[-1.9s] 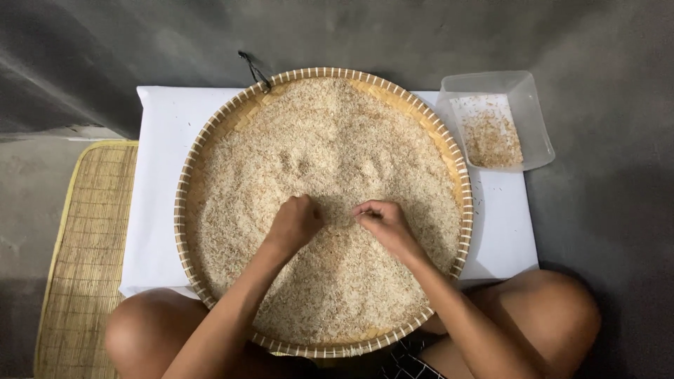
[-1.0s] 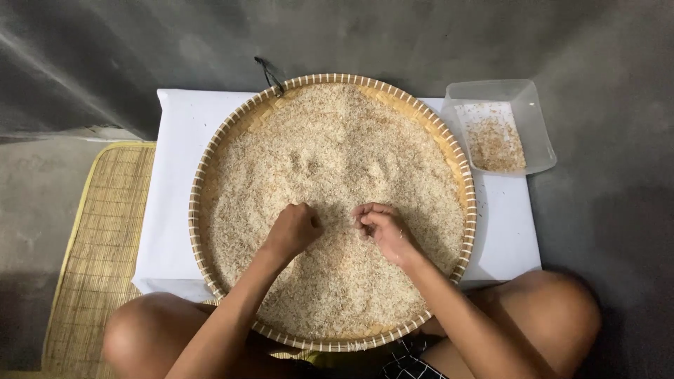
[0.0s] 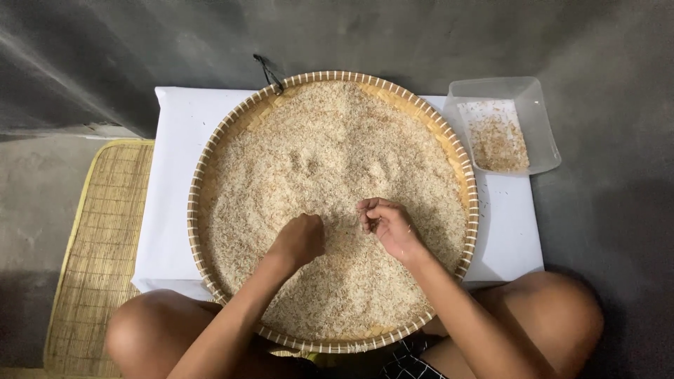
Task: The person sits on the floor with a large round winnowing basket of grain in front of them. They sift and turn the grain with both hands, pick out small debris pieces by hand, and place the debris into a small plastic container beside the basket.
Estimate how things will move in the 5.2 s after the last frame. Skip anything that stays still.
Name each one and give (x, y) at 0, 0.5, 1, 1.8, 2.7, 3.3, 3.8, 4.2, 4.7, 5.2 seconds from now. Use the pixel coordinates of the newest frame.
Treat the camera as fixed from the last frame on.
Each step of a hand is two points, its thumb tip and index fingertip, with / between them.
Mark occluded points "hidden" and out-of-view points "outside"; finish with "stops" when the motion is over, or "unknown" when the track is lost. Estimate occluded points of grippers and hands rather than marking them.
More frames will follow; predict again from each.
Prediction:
pile of pale rice grain: (334, 211) (334, 211) (334, 211) (338, 222) (336, 242) (339, 236) (340, 231) (339, 229) (341, 236) (339, 230)
left hand: (318, 251)/(315, 244) (328, 207)/(333, 209) (470, 101)/(481, 111) (291, 231)/(250, 211) (366, 323)/(338, 252) (365, 313)/(329, 245) (314, 250)/(289, 209) (317, 188)/(285, 165) (356, 324)/(345, 243) (308, 211)/(275, 162)
right hand: (371, 213)/(362, 203) (359, 203)/(356, 211) (516, 110)/(502, 118) (392, 228)/(403, 202) (365, 322)/(366, 252) (358, 306)/(361, 244) (379, 260)/(394, 210) (371, 200)/(393, 167) (372, 326)/(364, 263) (386, 207)/(406, 170)

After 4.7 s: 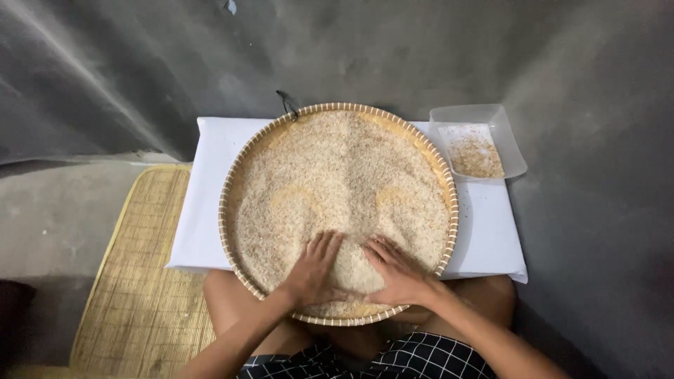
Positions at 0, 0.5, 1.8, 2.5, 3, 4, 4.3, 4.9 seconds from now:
left hand: (354, 300)/(345, 232) (316, 213)/(291, 172) (342, 283)/(350, 232) (303, 236)/(295, 205) (325, 261)/(342, 207) (332, 246)/(339, 194) (333, 206)/(337, 158) (328, 267)/(345, 223)
right hand: (368, 303)/(361, 249) (381, 209)/(398, 178) (373, 292)/(367, 233) (389, 240)/(392, 205) (367, 261)/(345, 215) (366, 230)/(358, 190) (364, 195)/(357, 161) (369, 272)/(344, 222)

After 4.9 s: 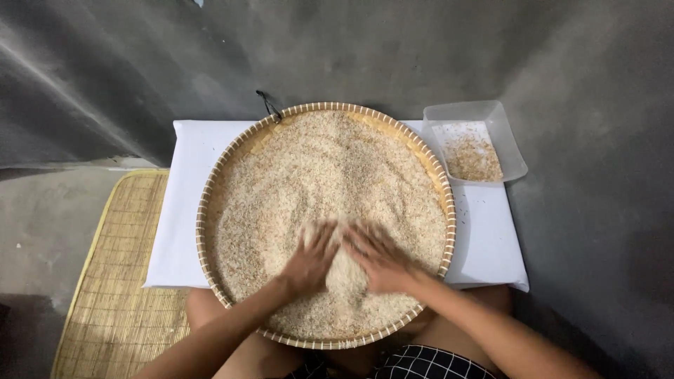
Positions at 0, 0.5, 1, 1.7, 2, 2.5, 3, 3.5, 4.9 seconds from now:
left hand: (322, 283)/(340, 236) (326, 209)/(325, 163) (351, 283)/(345, 240) (313, 232)/(314, 226) (308, 246)/(324, 216) (318, 255)/(329, 245) (329, 259)/(331, 255) (310, 233)/(317, 230) (330, 235)/(329, 231)
right hand: (366, 290)/(338, 237) (357, 206)/(352, 172) (359, 296)/(342, 242) (377, 226)/(372, 212) (365, 244)/(350, 221) (341, 257)/(343, 253) (372, 236)/(370, 231) (357, 250)/(352, 246) (353, 228)/(352, 224)

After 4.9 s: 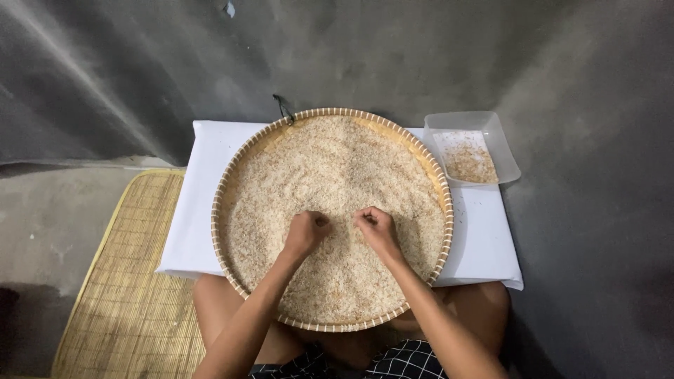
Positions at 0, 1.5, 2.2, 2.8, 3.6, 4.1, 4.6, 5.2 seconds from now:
left hand: (332, 229)/(330, 225) (316, 219)/(316, 218) (309, 223)/(315, 222) (326, 227)/(326, 228) (321, 231)/(320, 229) (306, 218)/(311, 216) (325, 238)/(323, 235) (318, 226)/(325, 225)
right hand: (354, 221)/(353, 217) (350, 209)/(349, 208) (348, 214)/(346, 210) (369, 224)/(365, 218) (368, 226)/(363, 220) (368, 229)/(363, 224) (367, 230)/(361, 225) (358, 243)/(357, 243)

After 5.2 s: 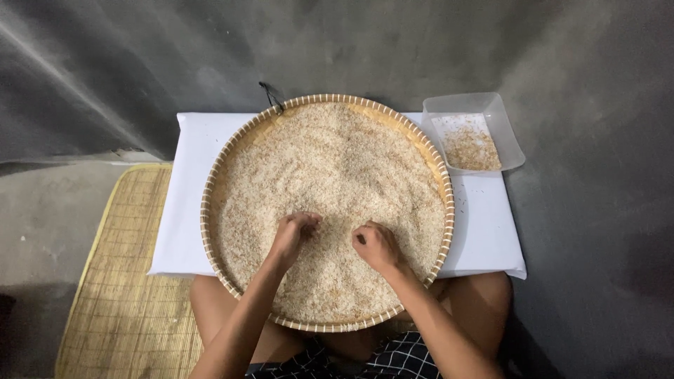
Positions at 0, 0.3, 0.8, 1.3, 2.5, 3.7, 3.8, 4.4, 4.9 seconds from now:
left hand: (313, 222)/(320, 220) (327, 234)/(328, 232) (326, 234)/(327, 236) (322, 227)/(329, 227) (336, 214)/(337, 216) (316, 235)/(313, 234) (316, 237)/(313, 235) (337, 224)/(335, 223) (340, 220)/(342, 222)
right hand: (355, 237)/(354, 237) (370, 222)/(366, 218) (366, 228)/(359, 223) (364, 241)/(361, 238) (369, 206)/(367, 201) (359, 209)/(354, 203) (356, 217)/(351, 213) (364, 223)/(362, 221) (358, 238)/(360, 242)

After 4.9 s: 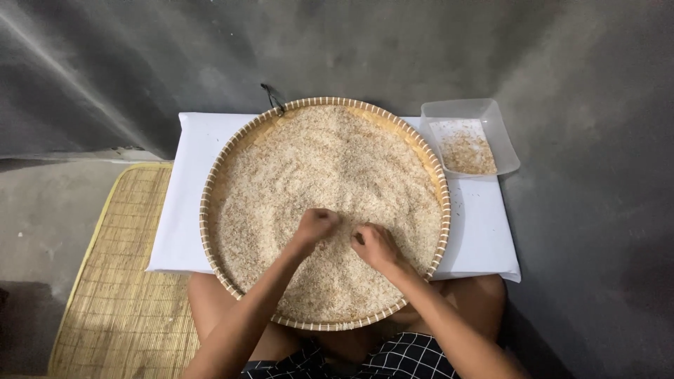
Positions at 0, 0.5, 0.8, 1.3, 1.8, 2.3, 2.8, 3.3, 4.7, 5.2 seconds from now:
left hand: (338, 221)/(340, 223) (321, 246)/(320, 244) (315, 235)/(320, 240) (318, 251)/(320, 249) (304, 255)/(304, 254) (297, 235)/(298, 237) (321, 257)/(320, 254) (311, 234)/(316, 239) (328, 243)/(327, 245) (327, 246)/(327, 244)
right hand: (355, 239)/(357, 243) (343, 246)/(335, 240) (336, 250)/(333, 247) (334, 253)/(328, 247) (344, 237)/(341, 234) (342, 263)/(339, 259) (357, 243)/(351, 238) (348, 250)/(346, 248) (354, 237)/(347, 231) (349, 235)/(347, 234)

